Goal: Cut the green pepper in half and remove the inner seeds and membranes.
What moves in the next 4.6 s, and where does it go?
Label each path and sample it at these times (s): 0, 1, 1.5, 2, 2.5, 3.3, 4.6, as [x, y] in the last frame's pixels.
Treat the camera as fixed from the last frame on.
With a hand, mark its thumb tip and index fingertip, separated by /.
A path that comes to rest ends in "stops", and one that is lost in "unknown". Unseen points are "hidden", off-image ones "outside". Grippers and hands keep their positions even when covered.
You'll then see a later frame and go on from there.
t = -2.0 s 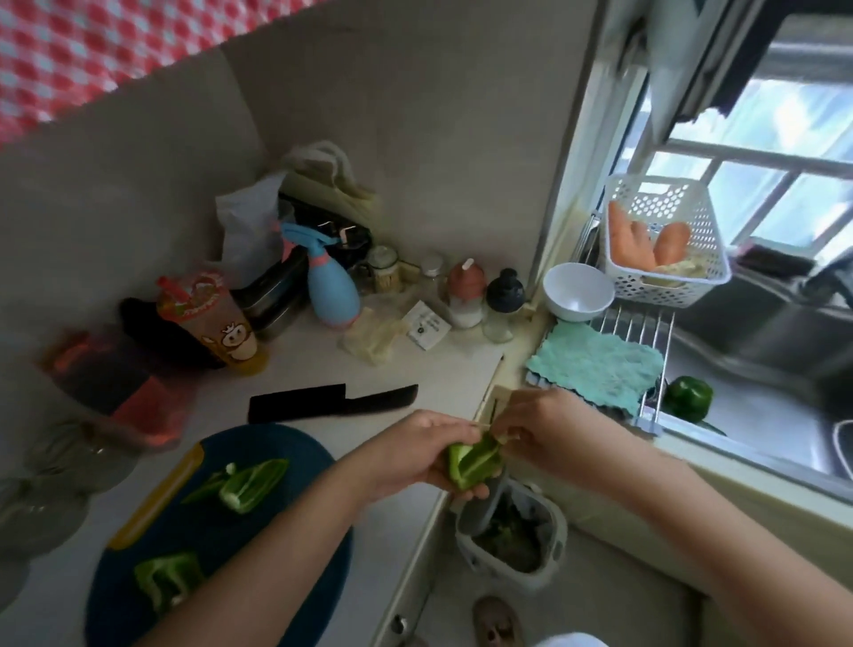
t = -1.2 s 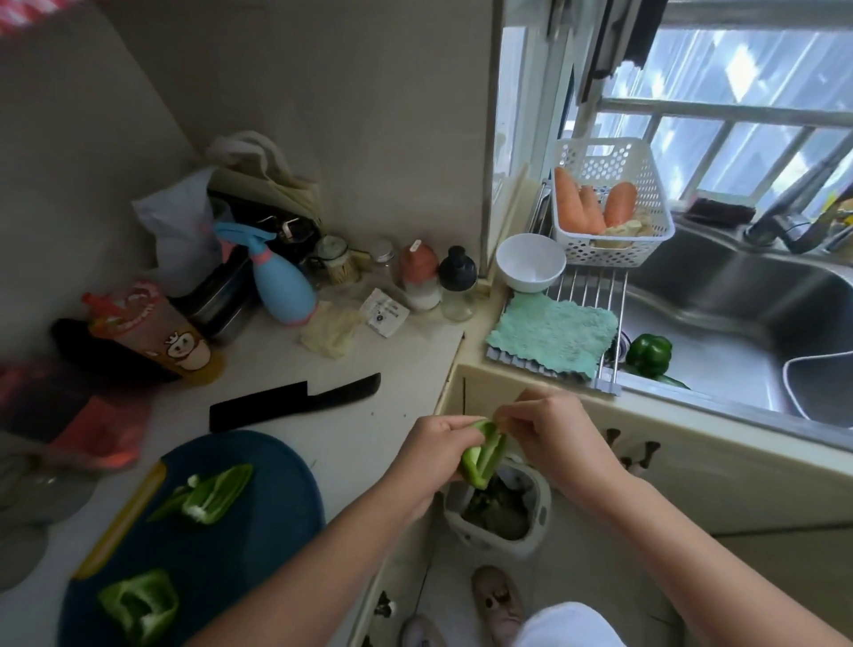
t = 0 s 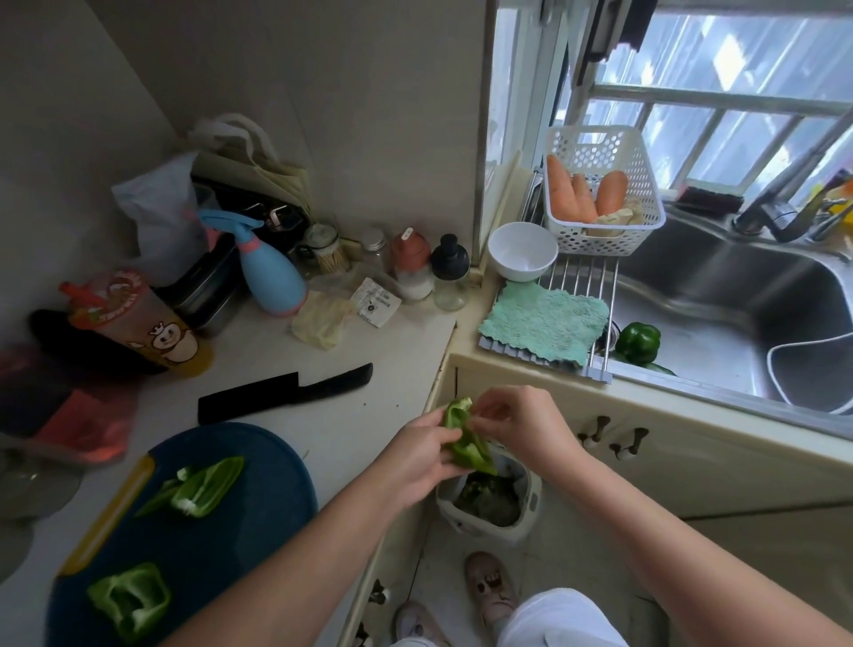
green pepper section: [468, 438] [469, 421] [463, 429] [484, 455] [489, 440] [478, 429] [458, 450]
left hand: [460, 434]/[469, 411] [454, 404]/[473, 404] [447, 416]/[461, 411] [470, 429]/[487, 427] [475, 421]/[487, 398] [479, 418]/[495, 390] [444, 416]/[468, 399]
right hand: [467, 423]/[470, 415] [467, 411]/[470, 416] [508, 417]/[503, 415] [470, 427]/[465, 412] [485, 412]/[491, 394] [475, 407]/[472, 389] [481, 408]/[479, 405]

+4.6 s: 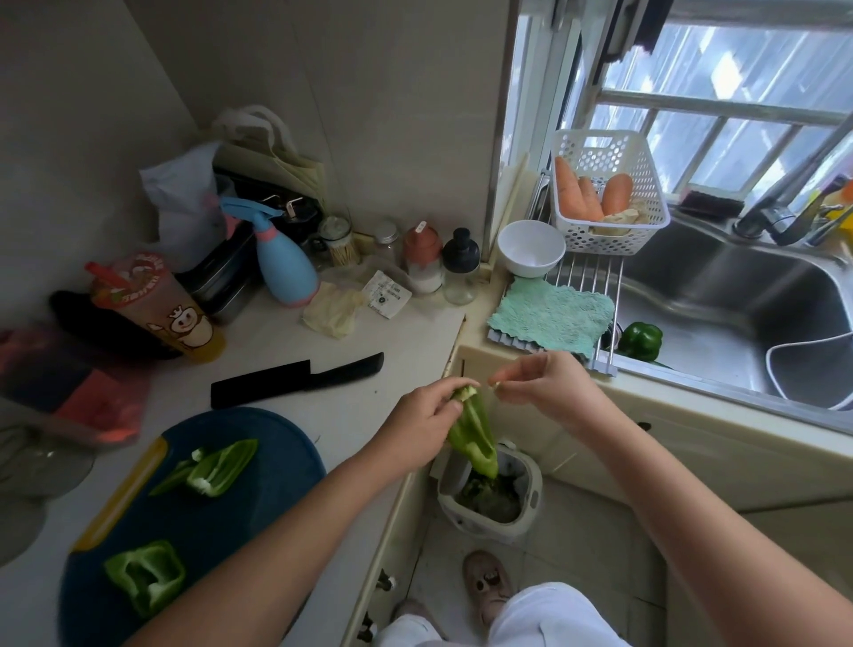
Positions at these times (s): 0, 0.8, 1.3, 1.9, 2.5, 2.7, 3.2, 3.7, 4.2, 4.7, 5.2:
green pepper section: [472, 431] [471, 430] [473, 392] [490, 384] [486, 379] [477, 381] [448, 375] [471, 403] [458, 385] [461, 388] [466, 396]
left hand: [458, 398]/[482, 383] [465, 404]/[484, 406] [467, 380]/[476, 368] [492, 373]/[507, 379] [477, 366]/[497, 376] [459, 363]/[478, 363] [430, 358]/[443, 355] [467, 406]/[474, 374] [463, 398]/[466, 378] [468, 408]/[477, 393] [471, 422]/[477, 408]
right hand: [495, 391]/[493, 388] [537, 415]/[514, 418] [471, 427]/[480, 414] [482, 426]/[493, 419] [490, 420]/[507, 416] [500, 413]/[516, 409] [517, 406]/[524, 401] [522, 421]/[516, 416] [510, 411]/[515, 405] [484, 432]/[473, 413] [487, 431]/[475, 427]

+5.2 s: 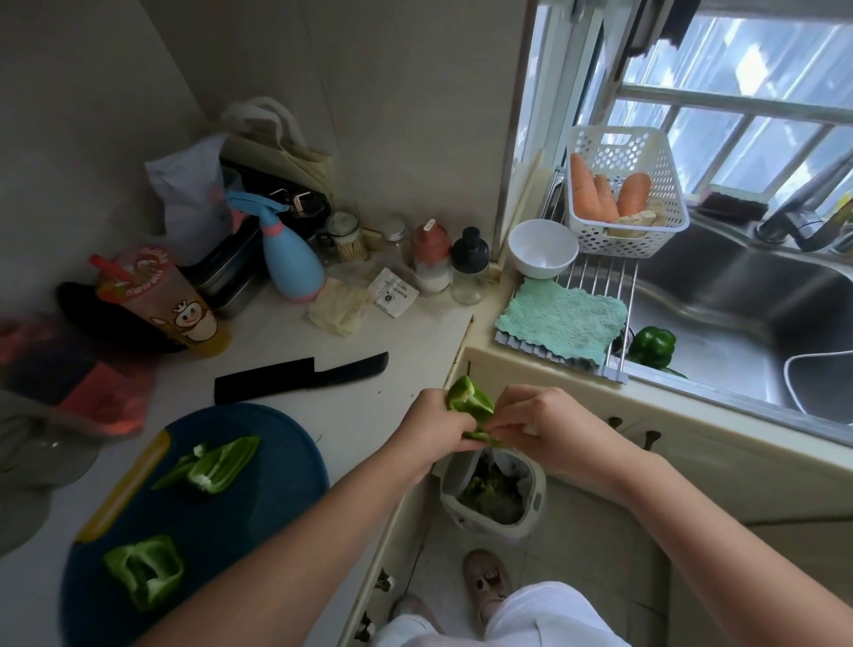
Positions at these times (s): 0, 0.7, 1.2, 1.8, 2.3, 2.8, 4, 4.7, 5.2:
green pepper section: [471, 403] [471, 390] [471, 407] [470, 402] [469, 411] [473, 406] [443, 409] [439, 408] [388, 417]
left hand: [475, 429]/[481, 414] [472, 409]/[478, 393] [478, 430]/[485, 411] [468, 419]/[483, 404] [466, 422]/[484, 413] [470, 421]/[486, 418] [439, 420]/[449, 396] [438, 426]/[444, 410] [385, 429]/[391, 417]
right hand: [491, 440]/[479, 435] [506, 394]/[499, 387] [482, 416]/[476, 422] [488, 404]/[488, 406] [483, 404]/[477, 398] [480, 400]/[475, 400] [470, 424]/[465, 416] [524, 432]/[508, 434] [451, 397]/[450, 385]

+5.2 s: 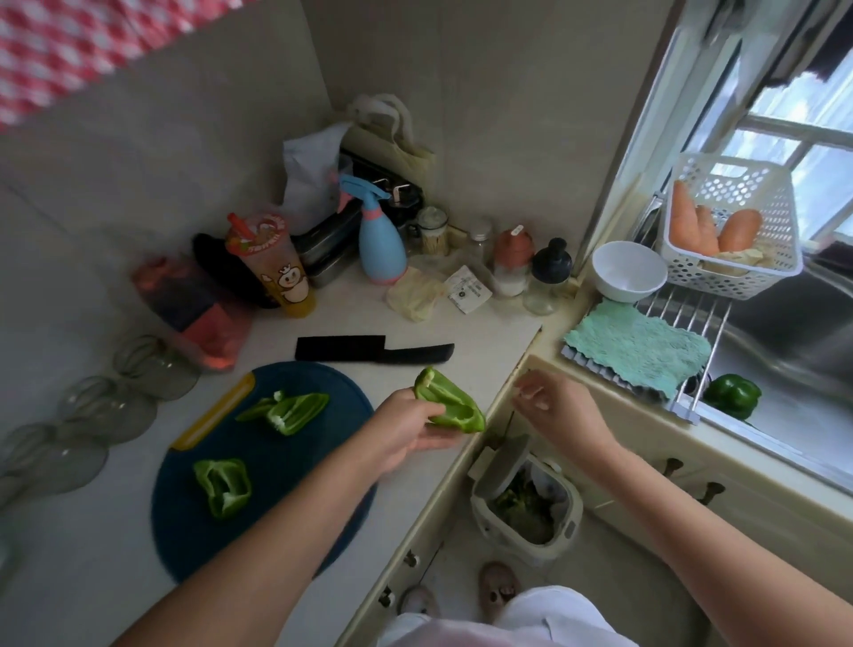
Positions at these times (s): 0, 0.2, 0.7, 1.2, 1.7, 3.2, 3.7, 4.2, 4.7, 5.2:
green pepper section: [449, 402] [359, 399] [315, 448] [319, 441] stops
green pepper section: [223, 486] [223, 486] [223, 486] [229, 485] [255, 399] [562, 382] [545, 396] [532, 402] [534, 420] [561, 422]
left hand: [446, 411]/[453, 402] [350, 403]/[353, 395] [296, 438]/[300, 423] [244, 477]/[203, 472] [257, 387]/[258, 376] [575, 343]/[592, 375] [542, 360]/[555, 379] [525, 372]/[534, 388] [538, 433]/[549, 397] [569, 450]/[598, 408]
right hand: [512, 396]/[513, 385] [433, 389]/[427, 386] [363, 449]/[347, 438] [360, 441]/[348, 435] [353, 407]/[339, 406] [570, 429]/[569, 402] [567, 428]/[574, 416] [586, 432]/[585, 422] [596, 448]/[596, 442] [564, 442]/[574, 441]

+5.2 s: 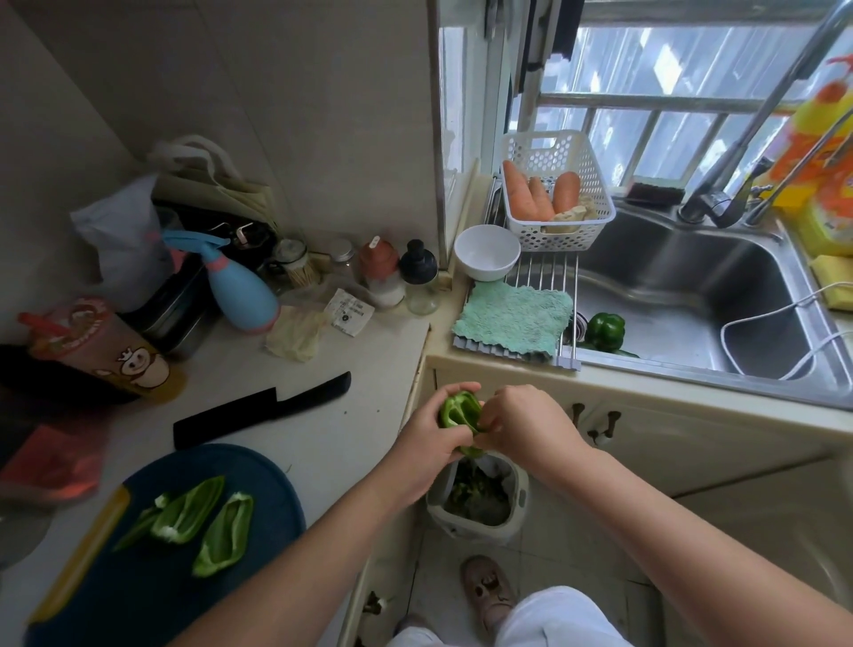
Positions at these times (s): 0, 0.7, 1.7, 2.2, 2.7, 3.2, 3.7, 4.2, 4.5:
green pepper section: [461, 416] [459, 438] [451, 445] [452, 429] [451, 429] [442, 432] [443, 453] [445, 452] [448, 447]
left hand: [474, 441]/[487, 392] [464, 450]/[482, 419] [448, 454]/[470, 420] [472, 454]/[477, 404] [467, 460]/[476, 417] [442, 458]/[457, 429] [438, 469]/[470, 453] [437, 443]/[465, 442] [435, 441]/[468, 428]
right hand: [470, 434]/[480, 428] [500, 476]/[490, 466] [495, 412]/[480, 413] [453, 423]/[453, 423] [445, 414]/[448, 416] [493, 417]/[497, 420] [467, 396]/[451, 385] [450, 428]/[443, 423] [459, 420]/[443, 412]

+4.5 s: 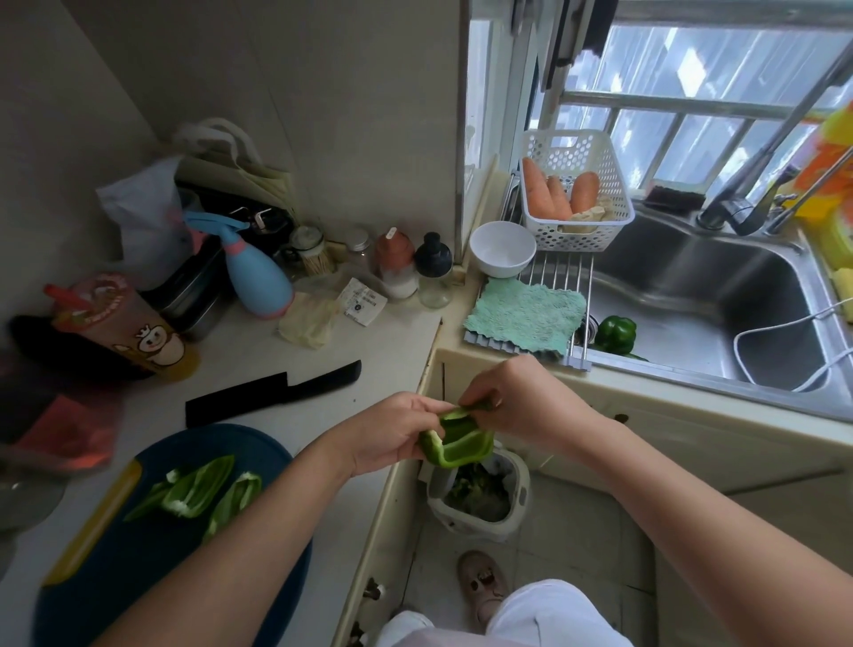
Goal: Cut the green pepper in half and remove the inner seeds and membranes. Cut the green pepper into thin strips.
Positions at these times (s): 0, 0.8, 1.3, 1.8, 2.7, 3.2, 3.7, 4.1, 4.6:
green pepper section: [457, 438] [449, 419] [407, 400] [229, 472] [106, 627] [112, 612] [88, 626] stops
green pepper section: [199, 486] [199, 486] [199, 486] [199, 486] [169, 499] [84, 572] [38, 544] stops
small green pepper sliver: [149, 498] [149, 498] [149, 498] [149, 498] [149, 498] [149, 498] [175, 478] [209, 475] [226, 470]
black kitchen knife: [276, 392] [276, 392] [276, 392] [276, 392] [276, 392] [276, 392] [277, 389] [273, 387] [258, 403]
left hand: [444, 432]/[477, 421] [441, 416]/[467, 402] [415, 410]/[422, 383] [227, 475]/[236, 460] outside/[100, 627] [83, 617]/[98, 629] [186, 472]/[156, 474] [205, 475]/[200, 467] [217, 481]/[216, 470]
right hand: [469, 413]/[453, 404] [487, 376]/[474, 370] [420, 388]/[420, 390] [340, 404]/[304, 401] [220, 470]/[205, 454] [193, 530]/[192, 520] [295, 405]/[288, 376] [303, 385]/[277, 371] [278, 419]/[271, 394]

